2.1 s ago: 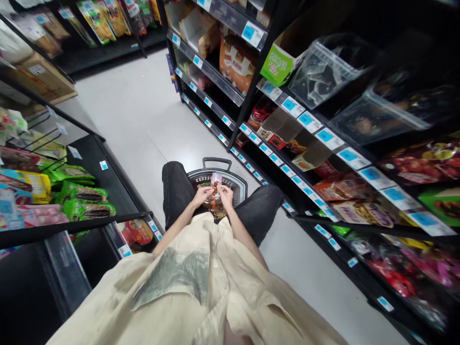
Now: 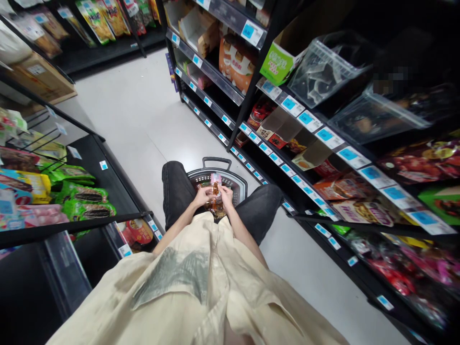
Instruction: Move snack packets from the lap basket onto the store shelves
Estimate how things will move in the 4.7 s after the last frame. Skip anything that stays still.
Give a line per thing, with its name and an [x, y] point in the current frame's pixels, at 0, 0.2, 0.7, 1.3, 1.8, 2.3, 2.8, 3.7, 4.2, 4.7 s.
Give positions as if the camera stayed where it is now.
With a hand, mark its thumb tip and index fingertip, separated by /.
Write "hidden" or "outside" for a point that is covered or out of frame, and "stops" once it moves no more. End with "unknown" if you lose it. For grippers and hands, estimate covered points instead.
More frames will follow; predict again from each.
red-topped clear snack packet: [216, 190] [216, 190] [214, 189] [213, 189] [213, 189] [212, 190] [217, 192] [223, 191] [241, 134] [253, 114]
left hand: [218, 197]/[217, 191] [217, 197]/[214, 187] [213, 196]/[215, 183] [214, 190]/[213, 184] [214, 190]/[213, 185] [211, 187]/[211, 183] [216, 191]/[216, 188] [218, 193]/[218, 191] [214, 187]/[216, 187] [215, 190]/[218, 191]
right hand: [219, 186]/[217, 188] [219, 186]/[217, 189] [217, 186]/[216, 190] [215, 188]/[218, 187] [216, 189]/[217, 189] [214, 191]/[215, 191] [216, 188]/[219, 185] [223, 194]/[223, 193] [248, 138]/[242, 137] [261, 115]/[257, 115]

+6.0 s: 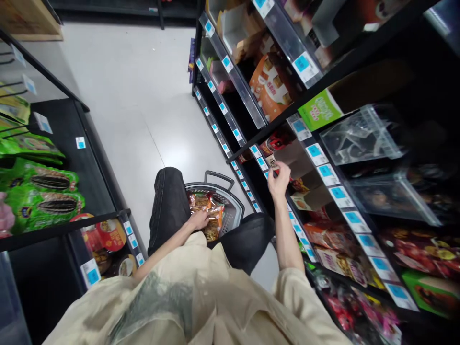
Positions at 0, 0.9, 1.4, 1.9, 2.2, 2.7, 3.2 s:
red-topped clear snack packet: hidden hidden [214, 216] [221, 228] [218, 239] [220, 248] [220, 251]
left hand: [207, 219]/[209, 218] [212, 204]/[213, 205] [218, 207]/[213, 200] [228, 207]/[222, 212] [225, 214]/[214, 229] [228, 218]/[217, 231] [228, 221]/[216, 241]
right hand: [273, 168]/[275, 162] [232, 216]/[229, 213] [217, 220]/[210, 219] [227, 237]/[219, 229] [213, 257]/[209, 268] [216, 270]/[211, 278] [215, 275]/[209, 285]

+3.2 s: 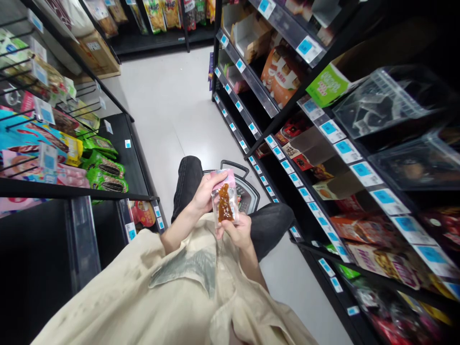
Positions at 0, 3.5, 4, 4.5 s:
red-topped clear snack packet: [224, 200] hidden [206, 200] [212, 194]

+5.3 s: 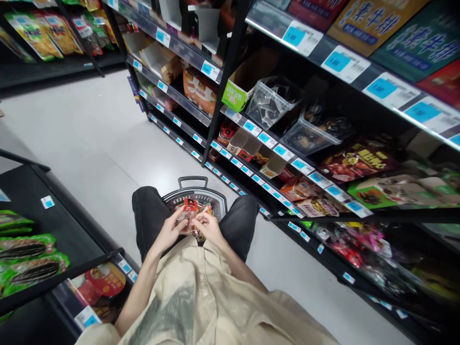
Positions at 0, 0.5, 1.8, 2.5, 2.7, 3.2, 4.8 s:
red-topped clear snack packet: [188, 214] [194, 217] [211, 217] [219, 170] [220, 161] [226, 135] hidden
left hand: [188, 220]/[186, 205] [195, 226]/[193, 206] [204, 231]/[213, 231] [158, 194]/[146, 188] [156, 188]/[148, 187] [153, 185]/[150, 186] [152, 185]/[150, 187]
right hand: [192, 221]/[193, 222] [194, 218]/[196, 224] [205, 204]/[202, 208] unknown

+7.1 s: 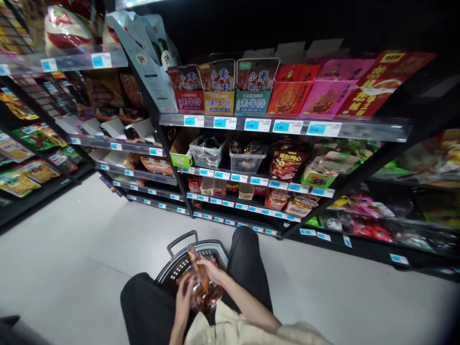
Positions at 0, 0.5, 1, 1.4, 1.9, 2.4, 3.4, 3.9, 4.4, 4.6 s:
orange snack packet: [198, 265] [190, 275] [190, 277] [191, 277] [191, 276] [198, 275] [200, 281] [197, 272] [194, 280] [196, 280]
left hand: [192, 279]/[194, 274] [194, 281]/[191, 276] [187, 281]/[188, 285] [184, 281]/[188, 287] [185, 280]/[189, 288] [190, 289]/[195, 302] [189, 296]/[196, 309] [206, 296]/[193, 277] [185, 293]/[196, 285] [187, 295]/[198, 288]
right hand: [196, 269]/[187, 264] [192, 271]/[191, 278] [193, 265]/[198, 280] [195, 265]/[200, 280] [195, 265]/[201, 280] [205, 266]/[203, 285] [207, 268]/[209, 291] [200, 274]/[203, 287] [197, 277]/[205, 275] [202, 272]/[208, 270]

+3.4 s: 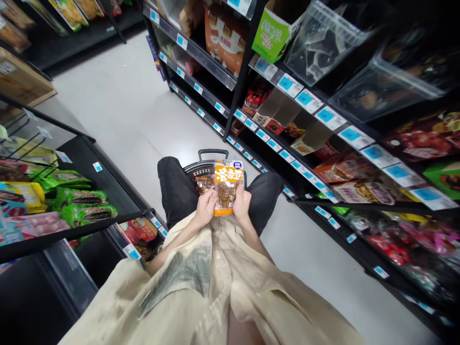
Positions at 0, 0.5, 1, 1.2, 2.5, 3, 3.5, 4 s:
orange snack packet: [227, 188] [227, 181] [222, 185] [224, 186] [224, 186] [234, 202] [294, 185] [348, 170]
left hand: [216, 193]/[216, 202] [227, 200]/[222, 182] [212, 189]/[220, 188] [213, 190]/[221, 191] [225, 199]/[223, 190] [229, 215]/[229, 207] [203, 193]/[203, 191] [188, 188]/[189, 186]
right hand: [239, 184]/[230, 198] [230, 184]/[225, 193] [228, 185]/[232, 187] [233, 184]/[237, 185] [236, 182]/[239, 181] [233, 210]/[231, 197] unknown

